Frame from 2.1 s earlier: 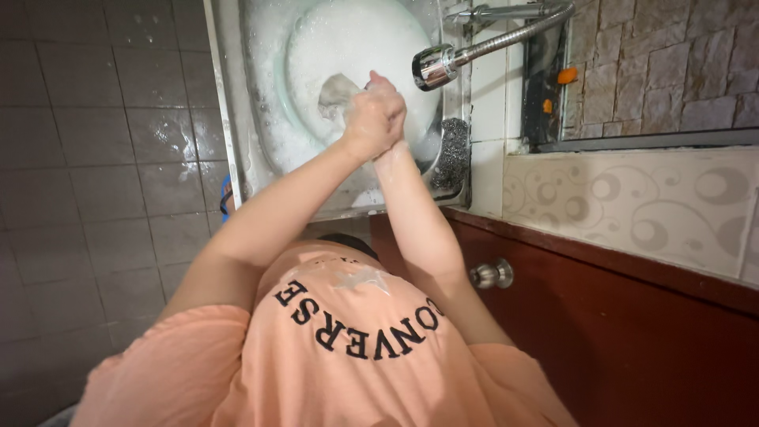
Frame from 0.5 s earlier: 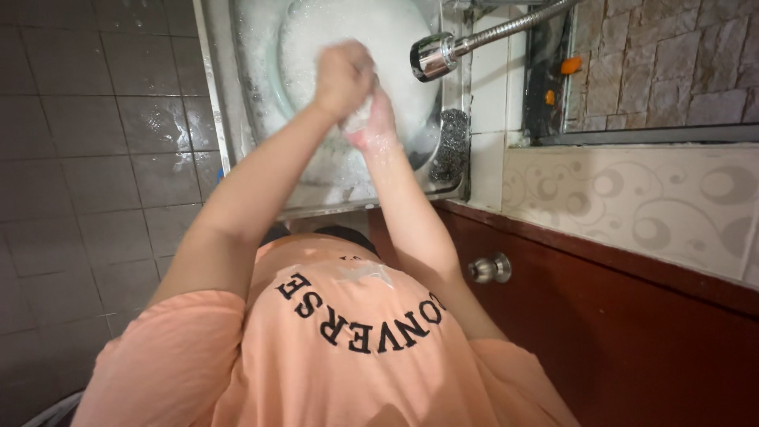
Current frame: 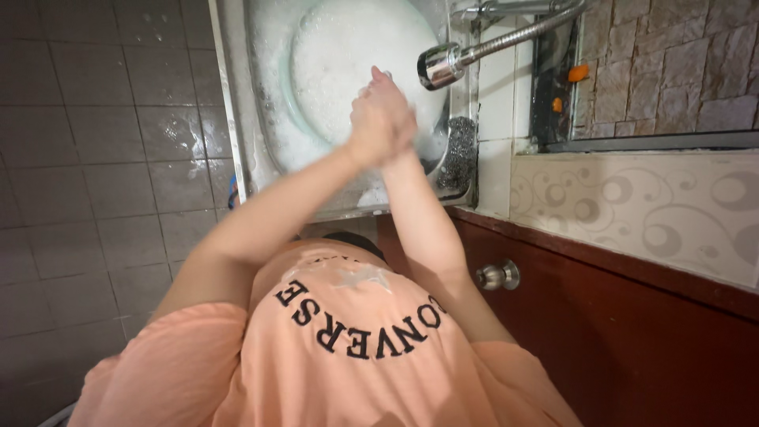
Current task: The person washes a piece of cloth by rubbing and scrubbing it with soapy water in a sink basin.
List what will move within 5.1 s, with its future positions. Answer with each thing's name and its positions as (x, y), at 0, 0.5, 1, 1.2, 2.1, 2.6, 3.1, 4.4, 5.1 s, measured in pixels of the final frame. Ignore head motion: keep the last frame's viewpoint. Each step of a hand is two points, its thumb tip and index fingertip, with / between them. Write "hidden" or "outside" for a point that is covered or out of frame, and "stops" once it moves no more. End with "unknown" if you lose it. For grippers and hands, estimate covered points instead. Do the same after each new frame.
cream printed sock: (368, 95) (361, 111) (348, 68) (334, 78) (387, 81) (385, 106) (360, 78) (375, 81) (369, 97)
left hand: (385, 91)/(382, 86) (375, 79)/(372, 77) (295, 13)/(291, 31) (306, 58)/(308, 35) (379, 68)/(377, 54) (384, 97)/(381, 86) (322, 64)/(301, 46) (349, 58)/(333, 61) (367, 108)/(362, 102)
right hand: (378, 75)/(372, 82) (377, 74)/(363, 76) (405, 78)/(396, 81) (358, 112)/(353, 94) (379, 60)/(362, 51) (379, 81)/(368, 75) (397, 75)/(394, 71) (395, 65)/(386, 59) (374, 92)/(374, 96)

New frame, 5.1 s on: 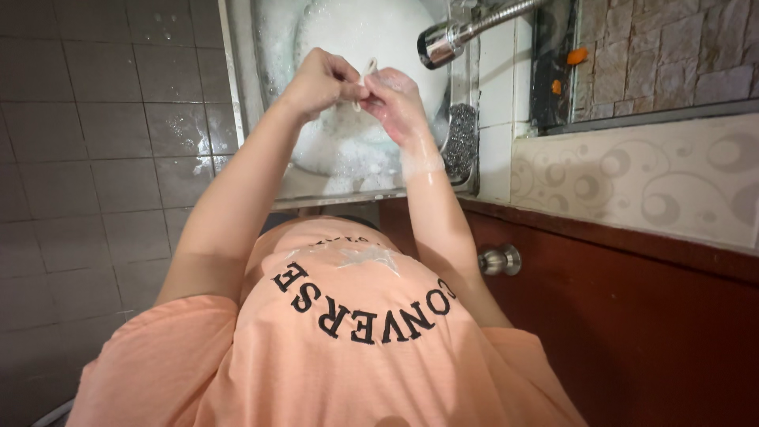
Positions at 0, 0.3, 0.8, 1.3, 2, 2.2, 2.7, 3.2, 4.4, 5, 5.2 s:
cream printed sock: (365, 83) (364, 87) (375, 89) (370, 75) (341, 81) (363, 78) (362, 77) (357, 76) (364, 86) (373, 89) (361, 96)
left hand: (363, 94)/(359, 88) (350, 79)/(354, 82) (366, 91)/(350, 64) (367, 80)/(356, 68) (324, 68)/(317, 53) (351, 73)/(344, 62) (347, 78)/(344, 53) (356, 81)/(353, 70) (342, 52)/(354, 62) (369, 56)/(369, 43) (369, 65)/(367, 49)
right hand: (370, 78)/(370, 82) (369, 86)/(369, 83) (374, 83)/(369, 74) (382, 71)/(376, 56) (346, 85)/(337, 70) (370, 74)/(369, 68) (369, 80)/(373, 62) (371, 73)/(373, 65) (382, 76)/(363, 63) (368, 67)/(353, 60) (369, 68)/(351, 62)

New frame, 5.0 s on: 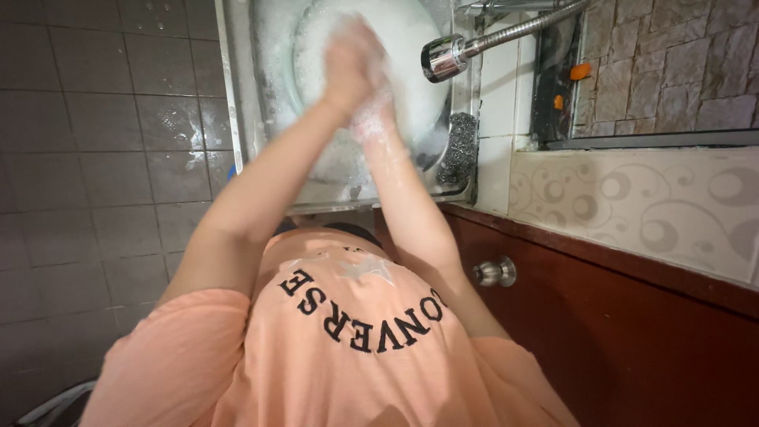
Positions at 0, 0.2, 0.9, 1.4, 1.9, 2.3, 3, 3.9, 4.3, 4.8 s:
cream printed sock: (377, 95) (365, 101) (333, 119) (348, 105) (365, 88) (363, 87) (385, 95) (366, 100) (359, 96) (366, 104)
left hand: (375, 63)/(376, 50) (375, 71)/(373, 55) (301, 47)/(294, 44) (296, 53)/(288, 40) (359, 64)/(362, 43) (359, 57)/(358, 55) (374, 56)/(371, 53) (359, 72)/(345, 80) (396, 104)/(387, 102) (388, 79)/(382, 78)
right hand: (373, 72)/(358, 65) (374, 74)/(356, 66) (326, 108)/(327, 101) (320, 93)/(317, 78) (356, 99)/(355, 73) (397, 82)/(388, 71) (387, 77)/(367, 63) (394, 87)/(375, 85) (373, 89)/(364, 73) (379, 70)/(360, 62)

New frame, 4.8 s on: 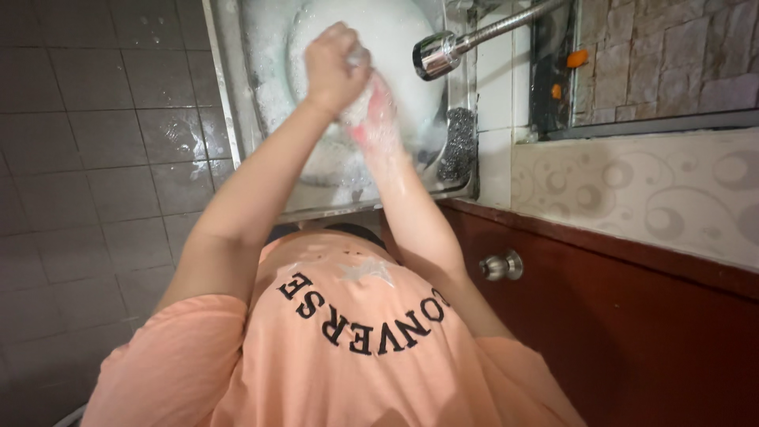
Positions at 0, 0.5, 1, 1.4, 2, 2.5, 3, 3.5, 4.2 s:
cream printed sock: (358, 101) (382, 100) (378, 88) (352, 76) (349, 80) (367, 87) (352, 104) (365, 86) (360, 98)
left hand: (379, 74)/(372, 73) (372, 64)/(371, 60) (373, 65)/(371, 58) (372, 75)/(371, 68) (317, 43)/(310, 53) (370, 81)/(370, 70) (361, 62)/(364, 60) (378, 77)/(370, 66) (373, 70)/(371, 60)
right hand: (369, 64)/(350, 58) (378, 69)/(358, 56) (372, 75)/(359, 51) (371, 59)/(354, 55) (368, 93)/(356, 57) (371, 76)/(354, 65) (363, 72)/(337, 67) (372, 71)/(351, 73) (372, 72)/(348, 63)

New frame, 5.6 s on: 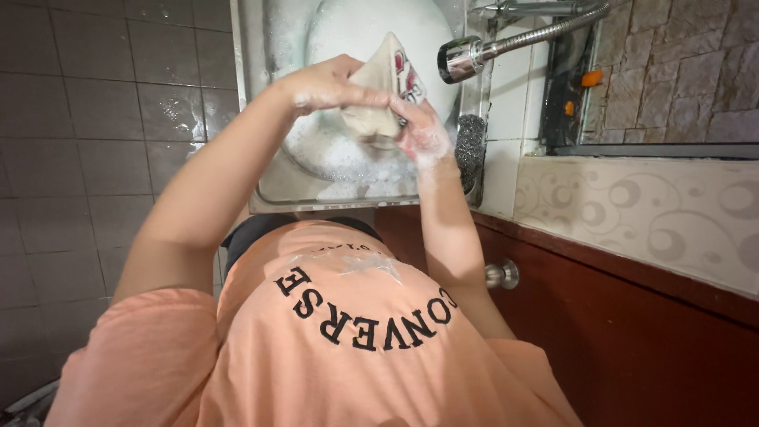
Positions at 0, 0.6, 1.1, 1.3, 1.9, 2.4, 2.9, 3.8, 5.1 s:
cream printed sock: (382, 93) (392, 101) (364, 109) (370, 105) (368, 104) (383, 120) (355, 105) (359, 89) (344, 75)
left hand: (372, 90)/(375, 85) (384, 95)/(393, 90) (365, 62)/(368, 55) (389, 82)/(389, 78) (387, 98)/(390, 83) (376, 80)/(375, 70) (350, 66)/(349, 60) (349, 101)/(352, 83) (339, 24)/(336, 33)
right hand: (395, 98)/(382, 77) (375, 89)/(361, 75) (386, 86)/(361, 80) (386, 72)/(367, 75) (384, 88)/(367, 79) (378, 91)/(361, 78) (370, 90)/(360, 91) (366, 87)/(363, 85) (353, 41)/(362, 47)

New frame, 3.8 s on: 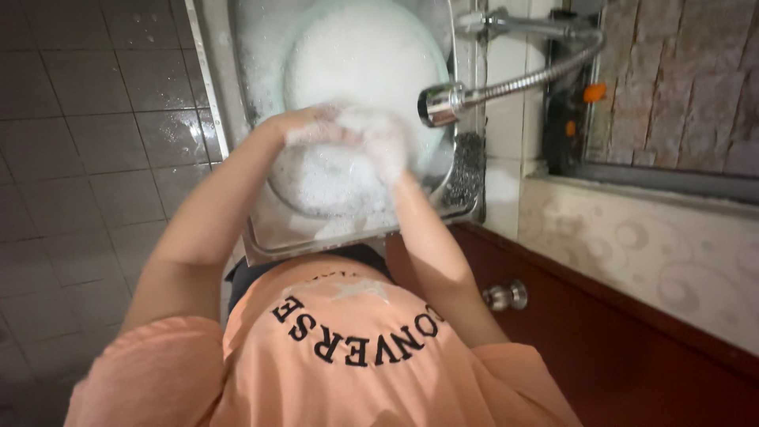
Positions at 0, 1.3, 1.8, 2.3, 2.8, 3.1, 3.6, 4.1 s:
cream printed sock: (356, 122) (334, 127) (342, 148) (376, 149) (357, 122) (349, 151) (358, 165) (379, 173)
left hand: (345, 140)/(348, 116) (326, 70)/(324, 78) (351, 138)/(347, 124) (400, 102)/(383, 109) (364, 49)/(347, 37) (387, 97)/(366, 123) (346, 167)/(334, 133) (358, 154)/(349, 142)
right hand: (363, 118)/(361, 114) (338, 106)/(349, 107) (366, 115)/(369, 106) (404, 73)/(382, 67) (375, 93)/(359, 108) (370, 134)/(361, 120) (393, 180)/(391, 170) (427, 176)/(408, 170)

